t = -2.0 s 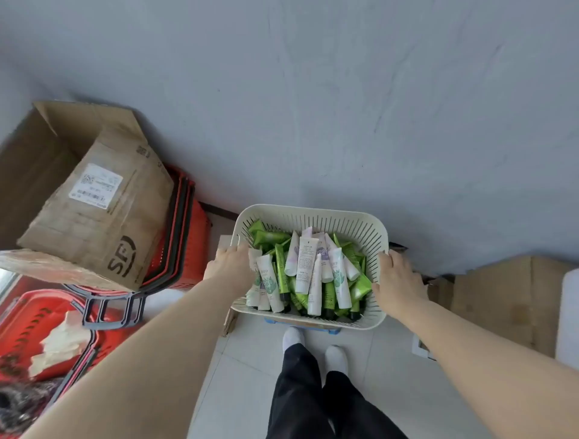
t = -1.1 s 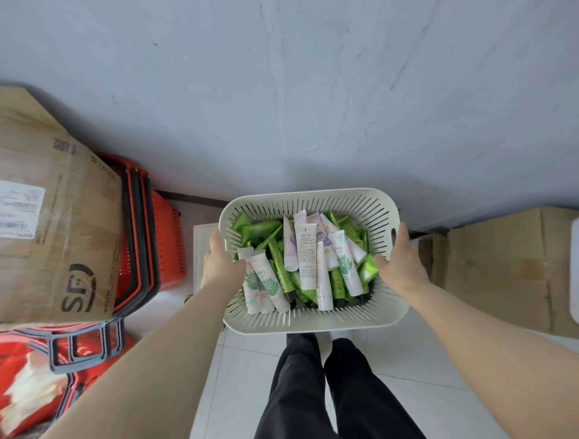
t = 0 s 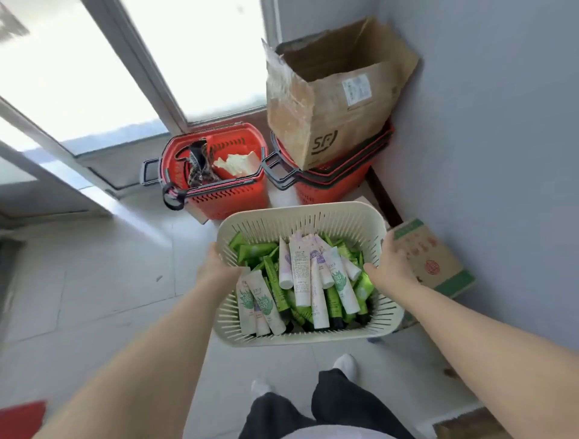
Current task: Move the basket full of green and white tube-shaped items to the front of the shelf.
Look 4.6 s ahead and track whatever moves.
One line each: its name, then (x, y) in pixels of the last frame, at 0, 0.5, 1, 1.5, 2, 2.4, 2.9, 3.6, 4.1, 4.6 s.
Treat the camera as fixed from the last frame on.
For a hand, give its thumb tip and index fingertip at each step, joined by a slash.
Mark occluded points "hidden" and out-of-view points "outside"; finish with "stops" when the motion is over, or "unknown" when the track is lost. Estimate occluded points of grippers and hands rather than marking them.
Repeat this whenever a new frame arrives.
cream slotted plastic basket: (306, 273) (108, 410) outside outside outside hidden hidden hidden hidden hidden
left hand: (242, 268)/(224, 243) outside outside outside unknown
right hand: (368, 263)/(392, 228) (177, 343)/(183, 293) outside outside outside outside unknown

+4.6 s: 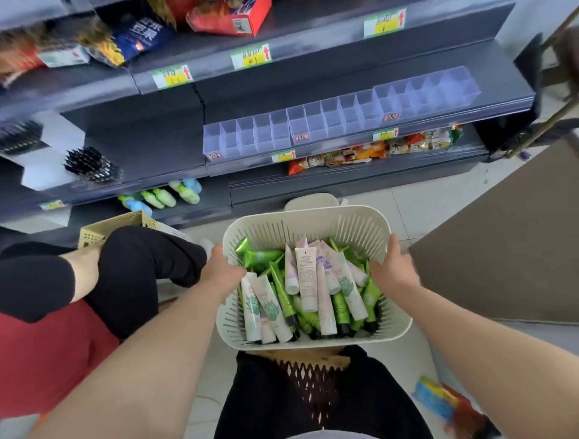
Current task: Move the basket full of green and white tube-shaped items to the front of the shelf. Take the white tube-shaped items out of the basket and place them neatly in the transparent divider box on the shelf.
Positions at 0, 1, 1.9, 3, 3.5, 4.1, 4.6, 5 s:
cream slotted plastic basket: (312, 277) (296, 197) (304, 197) stops
left hand: (241, 270)/(231, 248) (246, 195)/(234, 179) (270, 196)/(256, 185) (283, 178)/(288, 172) (274, 171)/(276, 161) (255, 162)/(254, 138) (268, 160)/(267, 139) (284, 188)/(288, 177)
right hand: (377, 262)/(389, 236) (346, 186)/(358, 164) (341, 189)/(348, 169) (318, 178)/(311, 166) (307, 166)/(301, 154) (292, 154)/(283, 134) (302, 157)/(294, 142) (311, 190)/(312, 187)

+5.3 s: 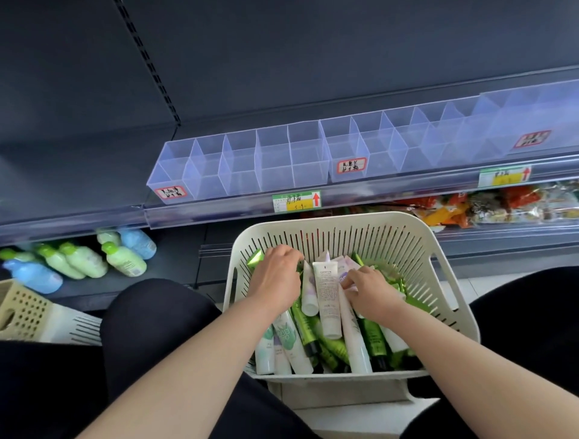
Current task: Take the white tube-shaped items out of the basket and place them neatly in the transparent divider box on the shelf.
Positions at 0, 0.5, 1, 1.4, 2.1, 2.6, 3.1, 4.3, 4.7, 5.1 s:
white tube with green label: (354, 335) (348, 334) (345, 325) (377, 281) (369, 297) (361, 253) (319, 119) (309, 126) (308, 123) (310, 117)
white tube with green label: (328, 300) (328, 300) (328, 300) (323, 299) (341, 315) (310, 246) (243, 118) (271, 116) (270, 116) (264, 119)
left hand: (296, 267)/(304, 247) (292, 266)/(301, 248) (294, 266)/(302, 250) (314, 268)/(318, 243) (329, 280)/(327, 282) (290, 199)/(302, 204) (199, 89)/(218, 86) (258, 75)/(265, 71) (263, 79)/(270, 57) (277, 133)/(284, 109)
right hand: (349, 289)/(342, 285) (339, 302)/(340, 290) (338, 303)/(336, 281) (371, 255)/(370, 242) (365, 268)/(362, 257) (365, 228)/(357, 220) (333, 72)/(318, 66) (311, 97)/(303, 68) (313, 94)/(301, 62) (328, 151)/(317, 123)

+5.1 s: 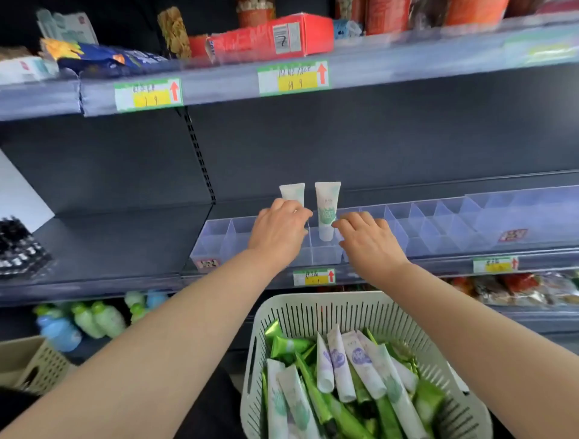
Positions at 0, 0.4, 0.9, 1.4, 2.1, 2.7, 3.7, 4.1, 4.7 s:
white tube with green label: (398, 394) (398, 394) (406, 411) (383, 369) (362, 368) (323, 292) (255, 210) (256, 212) (259, 214)
white tube with green label: (299, 404) (299, 404) (299, 404) (310, 415) (313, 402) (270, 287) (215, 196) (228, 206) (234, 211)
left hand: (304, 224)/(309, 206) (321, 303)/(323, 287) (320, 342)/(322, 326) (284, 354)/(294, 352) (313, 358)/(313, 355) (251, 246)/(262, 247) (198, 178)/(207, 180) (221, 181)/(226, 186) (218, 189)/(230, 175)
right hand: (344, 240)/(334, 218) (376, 320)/(360, 296) (385, 363)/(375, 341) (378, 342)/(358, 323) (362, 337)/(354, 326) (332, 259)/(319, 248) (265, 189)/(258, 183) (272, 192)/(255, 177) (287, 219)/(274, 203)

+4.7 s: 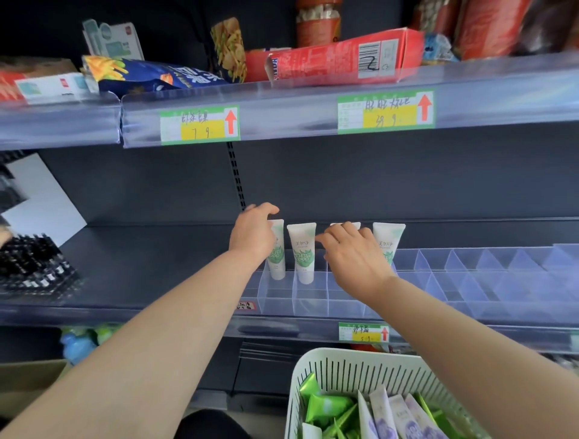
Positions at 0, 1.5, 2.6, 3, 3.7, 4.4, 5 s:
white tube with green label: (311, 432) outside outside (380, 438) (381, 435) (326, 354) (237, 236)
white tube with purple label: outside outside outside outside outside (419, 438) (291, 271)
left hand: (260, 222)/(274, 206) (318, 421)/(325, 415) (355, 409)/(350, 413) (373, 372)/(372, 384) (373, 369)/(374, 381) (304, 294)/(309, 301) (216, 201)/(225, 205)
right hand: (336, 262)/(323, 242) (401, 438)/(384, 413) outside/(406, 408) outside/(430, 415) outside (375, 320)/(374, 302) (305, 230)/(295, 225)

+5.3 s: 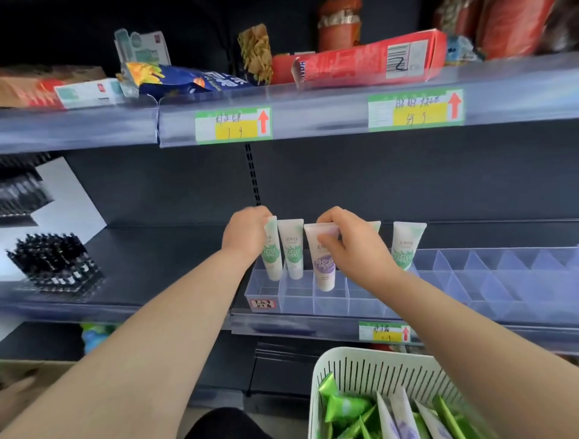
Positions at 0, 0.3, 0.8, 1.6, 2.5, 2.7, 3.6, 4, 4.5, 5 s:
white tube with purple label: (323, 257) (332, 262) (344, 264) (404, 277) (414, 277) stops
white tube with purple label: (432, 420) (432, 420) (432, 420) (432, 420) (432, 420) (432, 420) outside outside outside outside
white tube with purple label: (386, 417) (386, 417) (386, 417) (386, 417) (386, 417) (386, 417) (386, 417) outside outside outside
left hand: (259, 219)/(270, 224) (258, 224)/(272, 220) (291, 229)/(299, 215) (358, 255)/(362, 238) (405, 353)/(414, 342) (404, 388)/(410, 375) (400, 418)/(405, 411) (396, 416)/(399, 409) (399, 422)/(382, 398) (401, 429)/(396, 418)
right hand: (326, 230)/(321, 226) (334, 236)/(328, 231) (351, 238)/(345, 230) (413, 257)/(405, 241) (473, 394)/(444, 362) (470, 433)/(445, 419) outside/(445, 408) outside/(448, 417) (450, 418)/(442, 401) (452, 425)/(437, 410)

